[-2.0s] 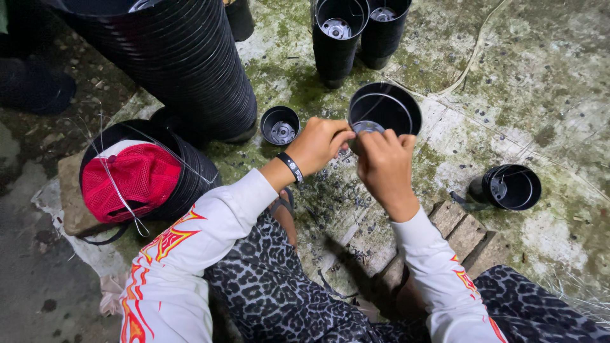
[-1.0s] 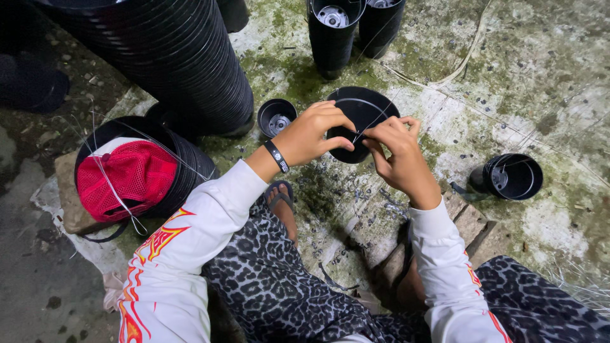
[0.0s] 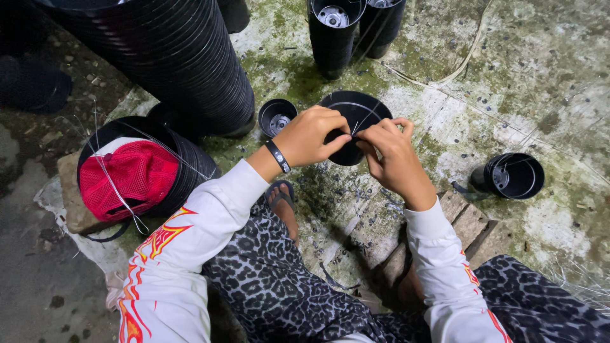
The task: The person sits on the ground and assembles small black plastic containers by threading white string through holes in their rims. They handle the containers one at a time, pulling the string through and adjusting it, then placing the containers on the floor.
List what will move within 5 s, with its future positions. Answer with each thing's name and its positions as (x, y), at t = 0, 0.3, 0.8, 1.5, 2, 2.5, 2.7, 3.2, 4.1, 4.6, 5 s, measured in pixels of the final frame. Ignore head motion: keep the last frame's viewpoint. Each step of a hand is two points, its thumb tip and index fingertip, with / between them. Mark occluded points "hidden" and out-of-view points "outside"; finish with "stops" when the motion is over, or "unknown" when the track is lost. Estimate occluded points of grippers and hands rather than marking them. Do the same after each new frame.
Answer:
black plastic pot: (353, 126) (352, 127) (351, 133) (356, 157) (360, 157) (363, 162) (362, 162) (356, 143) (355, 146) (381, 100) (374, 101)
white wire hanger string: (365, 116) (363, 115) (363, 116) (404, 83) (396, 89) (397, 86) (396, 85) (368, 85) (331, 81) (328, 74) (319, 70)
left hand: (348, 139)/(342, 135) (348, 143)/(341, 139) (348, 139)/(346, 136) (363, 148)/(360, 144) (368, 144)/(367, 137) (371, 145)/(372, 136) (370, 144)/(371, 136) (361, 140)/(360, 135) (352, 143)/(349, 138) (351, 120)/(347, 118) (341, 120)/(332, 111)
right hand: (361, 145)/(359, 140) (361, 148)/(358, 143) (361, 146)/(357, 141) (376, 135)/(374, 135) (382, 125)/(383, 130) (384, 123)/(385, 128) (383, 123)/(384, 129) (377, 131)/(377, 126) (367, 144)/(371, 140) (357, 130)/(362, 135) (347, 142)/(344, 136)

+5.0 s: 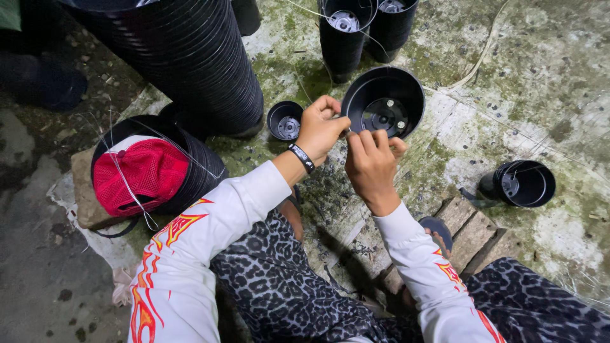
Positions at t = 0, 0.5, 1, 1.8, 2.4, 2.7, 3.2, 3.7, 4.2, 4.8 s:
black plastic pot: (383, 103) (350, 122) (360, 128) (349, 132) (353, 129) (356, 133) (345, 155) (333, 166) (328, 172) (331, 171)
white wire hanger string: (329, 71) (330, 63) (337, 59) (331, 67) (340, 88) (334, 71) (281, 73) (262, 60) (260, 51) (284, 53)
left hand: (349, 121)/(340, 112) (326, 121)/(324, 109) (331, 122)/(330, 97) (322, 89)/(326, 87) (334, 96)/(339, 95) (336, 111)/(343, 92) (263, 54)/(284, 55) (262, 56)/(275, 77) (267, 54)/(279, 68) (288, 59)/(298, 76)
right hand: (355, 143)/(352, 137) (338, 148)/(360, 117) (349, 165)/(389, 100) (341, 169)/(380, 104) (342, 166)/(380, 103) (348, 168)/(381, 106) (346, 189)/(362, 125) (336, 200)/(352, 137) (330, 206)/(351, 142) (333, 203)/(356, 150)

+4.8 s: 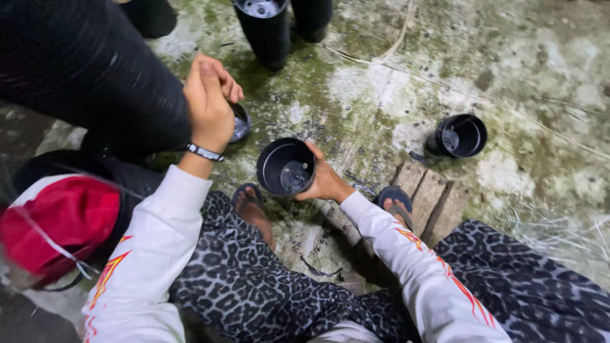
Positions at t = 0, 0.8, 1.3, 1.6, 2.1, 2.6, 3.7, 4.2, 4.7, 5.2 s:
black plastic pot: (287, 168) (304, 149) (306, 147) (315, 135) (321, 130) (336, 139) (341, 175) (338, 177) (341, 178) (335, 179)
white wire hanger string: (198, 55) (266, 85) (276, 77) (328, 91) (328, 104) (336, 121) (321, 132) stops
left hand: (204, 62)/(221, 78) (286, 120)/(292, 119) (290, 142)/(293, 103) (290, 170)/(287, 86) (324, 170)/(311, 93) (344, 169)/(324, 112) (323, 135)/(330, 134) (321, 143)/(326, 147) stops
right hand: (296, 198)/(307, 142) (305, 181)/(327, 131) (305, 179)/(330, 127) (307, 176)/(339, 109) (334, 121)/(340, 106) (332, 119)/(334, 117) (327, 180)/(328, 178) (325, 179)/(329, 181) stops

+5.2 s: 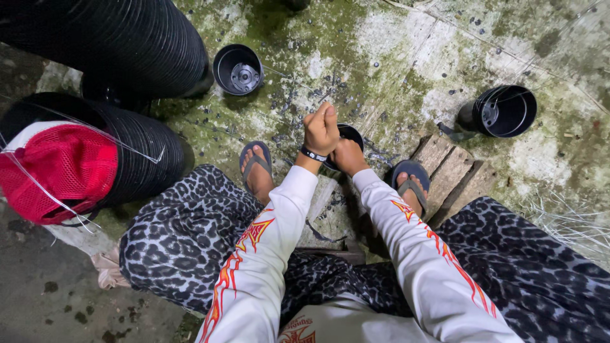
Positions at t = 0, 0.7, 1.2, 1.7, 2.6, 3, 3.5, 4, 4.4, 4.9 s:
black plastic pot: (343, 145) (331, 140) (336, 138) (326, 124) (330, 104) (335, 110) (331, 100) (330, 84) stops
white wire hanger string: (326, 98) (335, 115) (345, 119) (325, 114) (329, 81) (327, 73) (334, 65) (342, 57) (345, 52) (345, 46)
left hand: (332, 106)/(333, 116) (322, 98)/(322, 78) (317, 142)/(306, 124) (316, 137)/(313, 131) (314, 117)/(318, 114) (311, 111)/(323, 115) (306, 97)/(330, 97) (313, 96)/(319, 93) (321, 99)/(314, 91) (328, 107)/(308, 94)
right hand: (331, 149)/(334, 150) (342, 152)/(343, 150) (358, 149)/(353, 149) (343, 147)/(343, 151) (348, 102)/(354, 109) (352, 96)/(356, 103) (354, 92)/(357, 99) (360, 95)/(363, 99) (368, 90)/(370, 96) (371, 90)/(372, 96)

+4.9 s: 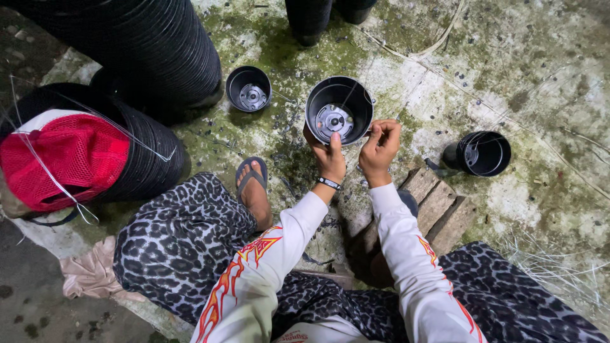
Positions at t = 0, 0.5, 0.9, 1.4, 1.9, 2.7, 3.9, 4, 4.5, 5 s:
black plastic pot: (338, 111) (338, 113) (337, 112) (347, 137) (327, 128) outside (479, 150) (486, 146) stops
black plastic pot: (249, 89) (249, 89) (249, 89) (249, 89) (249, 89) (249, 89) (249, 89) (249, 89) (253, 91) (361, 131)
black plastic pot: hidden hidden hidden hidden hidden hidden hidden hidden (249, 101) (367, 138)
white wire hanger string: (357, 84) (365, 98) (359, 102) (360, 116) (470, 137) outside hidden hidden (491, 142) (491, 142)
left hand: (335, 135)/(317, 121) (339, 138)/(312, 121) (327, 130)/(318, 119) (327, 136)/(328, 125) (307, 131)/(303, 129) (342, 176)/(335, 165) (285, 138)/(275, 117) (271, 125)/(257, 102) (261, 116)/(265, 115) (360, 153)/(361, 152)
right hand: (377, 123)/(377, 129) (377, 124)/(378, 130) (376, 121)/(375, 125) (351, 134)/(364, 126) (339, 159)/(338, 136) outside (458, 171)/(470, 166) (465, 179)/(482, 170) (392, 191)/(396, 185) (394, 190)/(397, 186)

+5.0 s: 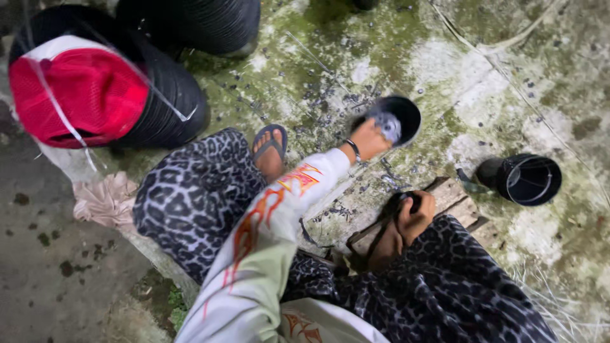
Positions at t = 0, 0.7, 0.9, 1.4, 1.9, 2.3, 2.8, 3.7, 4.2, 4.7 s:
black plastic pot: (393, 122) (402, 126) (412, 115) (404, 194) (334, 141) (338, 145) (338, 145) hidden hidden hidden
black plastic pot: (391, 124) (400, 127) (410, 115) (404, 125) stops
white wire hanger string: hidden hidden hidden hidden hidden hidden (314, 98) (498, 99) (523, 112) (588, 125)
left hand: (383, 144)/(384, 143) (389, 150)/(388, 153) (402, 141)/(406, 142) (396, 223)/(402, 220) (344, 158)/(341, 152) (312, 125)/(319, 113) (311, 120)/(307, 117) (459, 133)/(464, 121) (476, 167)/(481, 143) (511, 178)/(511, 175)
right hand: (408, 196)/(412, 192) (406, 197)/(410, 195) (406, 196)/(412, 194) (401, 196)/(416, 188) (404, 194)/(416, 184) (404, 196)/(413, 186) (364, 189)/(357, 179) (436, 163)/(443, 149) (487, 151)/(485, 151) (521, 186)/(515, 184)

